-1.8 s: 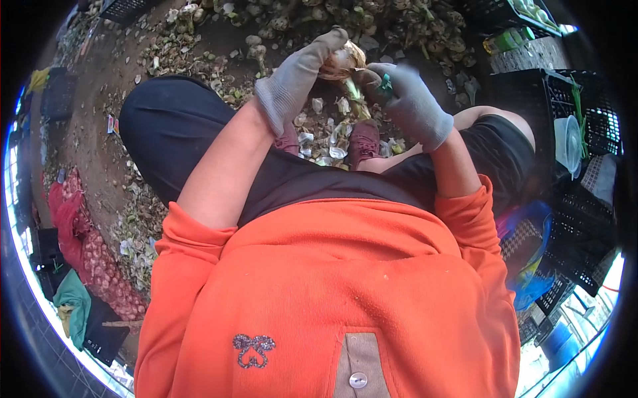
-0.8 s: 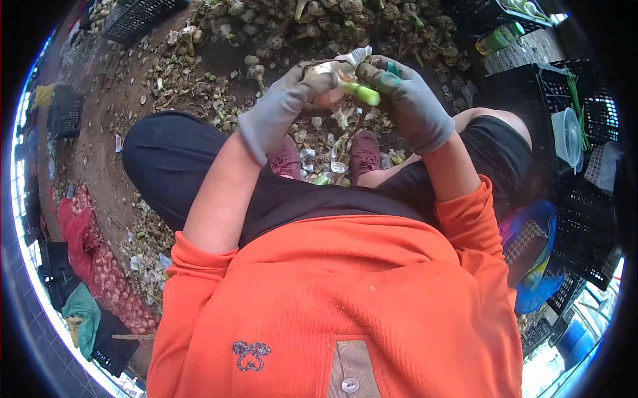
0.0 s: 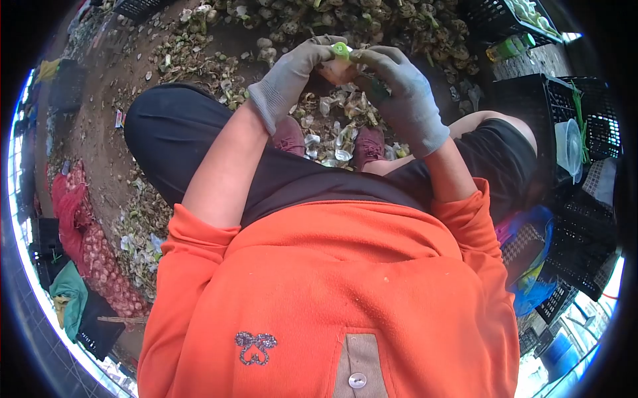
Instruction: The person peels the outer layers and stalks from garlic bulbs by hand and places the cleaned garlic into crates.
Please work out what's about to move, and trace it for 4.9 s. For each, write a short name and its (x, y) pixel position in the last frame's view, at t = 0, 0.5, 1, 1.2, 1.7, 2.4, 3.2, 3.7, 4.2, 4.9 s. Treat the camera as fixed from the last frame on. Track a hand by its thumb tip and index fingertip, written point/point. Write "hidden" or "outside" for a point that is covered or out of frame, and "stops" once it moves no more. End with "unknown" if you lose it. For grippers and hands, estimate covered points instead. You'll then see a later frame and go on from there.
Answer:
garlic bulb with green stalk: (338, 67) (346, 60) (341, 44) (352, 49) (338, 54) (321, 55) (364, 65) (372, 57) hidden hidden
left hand: (329, 45)/(347, 45) (330, 43)/(351, 47) (317, 31)/(345, 36) (334, 36)/(361, 43) (323, 31)/(348, 44) (298, 36)/(335, 40) (371, 66)/(348, 33) outside outside outside
right hand: (362, 77)/(358, 59) (376, 74)/(373, 59) (354, 91)/(352, 84) (396, 47)/(389, 41) (373, 73)/(365, 60) (355, 74)/(357, 71) (361, 72)/(364, 49) (369, 52)/(369, 48) unknown

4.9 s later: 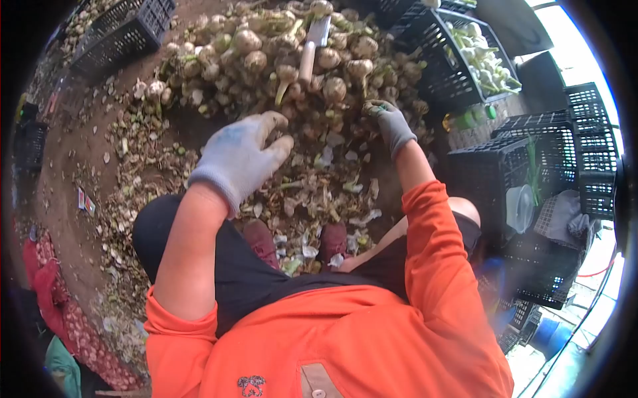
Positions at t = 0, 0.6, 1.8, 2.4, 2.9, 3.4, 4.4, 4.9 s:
garlic bulb with long green stalk: hidden hidden (338, 282) (334, 273) (322, 271) (354, 269) (321, 255) (311, 242)
left hand: (285, 142)/(277, 122) (285, 131)/(276, 118) (342, 270)/(352, 275) (345, 292)/(356, 277) (329, 254)/(333, 240) (344, 293)/(357, 247) (303, 263)/(327, 232) (293, 240)/(306, 222)
right hand: (366, 104)/(366, 102) (334, 94)/(340, 76) (355, 295)/(354, 276) (349, 284)/(343, 265) (338, 292)/(336, 272) (369, 271)/(356, 258) (341, 258)/(355, 229) (330, 299)/(326, 299)

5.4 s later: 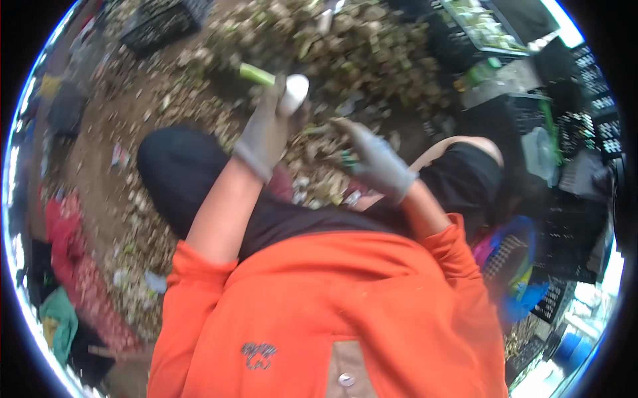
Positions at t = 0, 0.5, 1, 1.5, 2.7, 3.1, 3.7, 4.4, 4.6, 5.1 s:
garlic bulb with long green stalk: (292, 93) (328, 110) outside hidden hidden hidden hidden hidden hidden hidden
left hand: (275, 83)/(297, 87) (333, 107)/(323, 100) (322, 103)/(323, 101) (328, 104)/(329, 102) (159, 233)/(170, 237) (194, 224)/(191, 215) (207, 222)/(213, 216) (213, 160)/(219, 155) (212, 176)/(218, 170) (197, 217)/(204, 211)
right hand: (336, 159)/(337, 121) (334, 111)/(334, 99) outside (379, 102)/(373, 99) (441, 122)/(432, 107) unknown

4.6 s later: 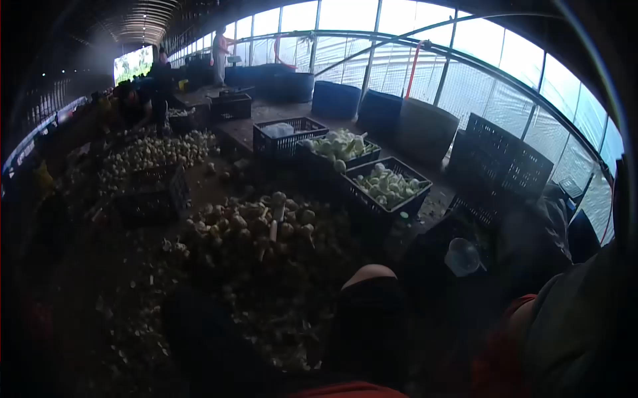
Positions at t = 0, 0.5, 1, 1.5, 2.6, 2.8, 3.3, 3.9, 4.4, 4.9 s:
small garlic bulb with short stalk: (230, 298) (230, 298) (230, 298) (230, 298) (230, 298) (230, 298) (237, 294) (251, 286) (258, 323) (255, 320)
dirty unpeeled garlic bulb: (226, 289) (226, 289) (226, 289) (226, 289) (226, 289) (225, 289) (254, 267) hidden hidden hidden
left hand: (198, 351)/(202, 348) (188, 380)/(193, 376) (87, 327)/(89, 314) (224, 248)/(227, 240) (188, 296)/(187, 287) (189, 298)/(188, 289) (184, 303)/(185, 287) (218, 271)/(243, 279) (249, 306)/(264, 315) (253, 316)/(257, 305)
right hand: (574, 292)/(596, 261) (552, 315)/(575, 276) (370, 294)/(364, 274) (322, 271)/(322, 261) (240, 301)/(243, 296) (230, 293)/(227, 288) (261, 312)/(260, 307) (230, 284)/(230, 271) (265, 326)/(267, 317) (265, 323)/(264, 316)

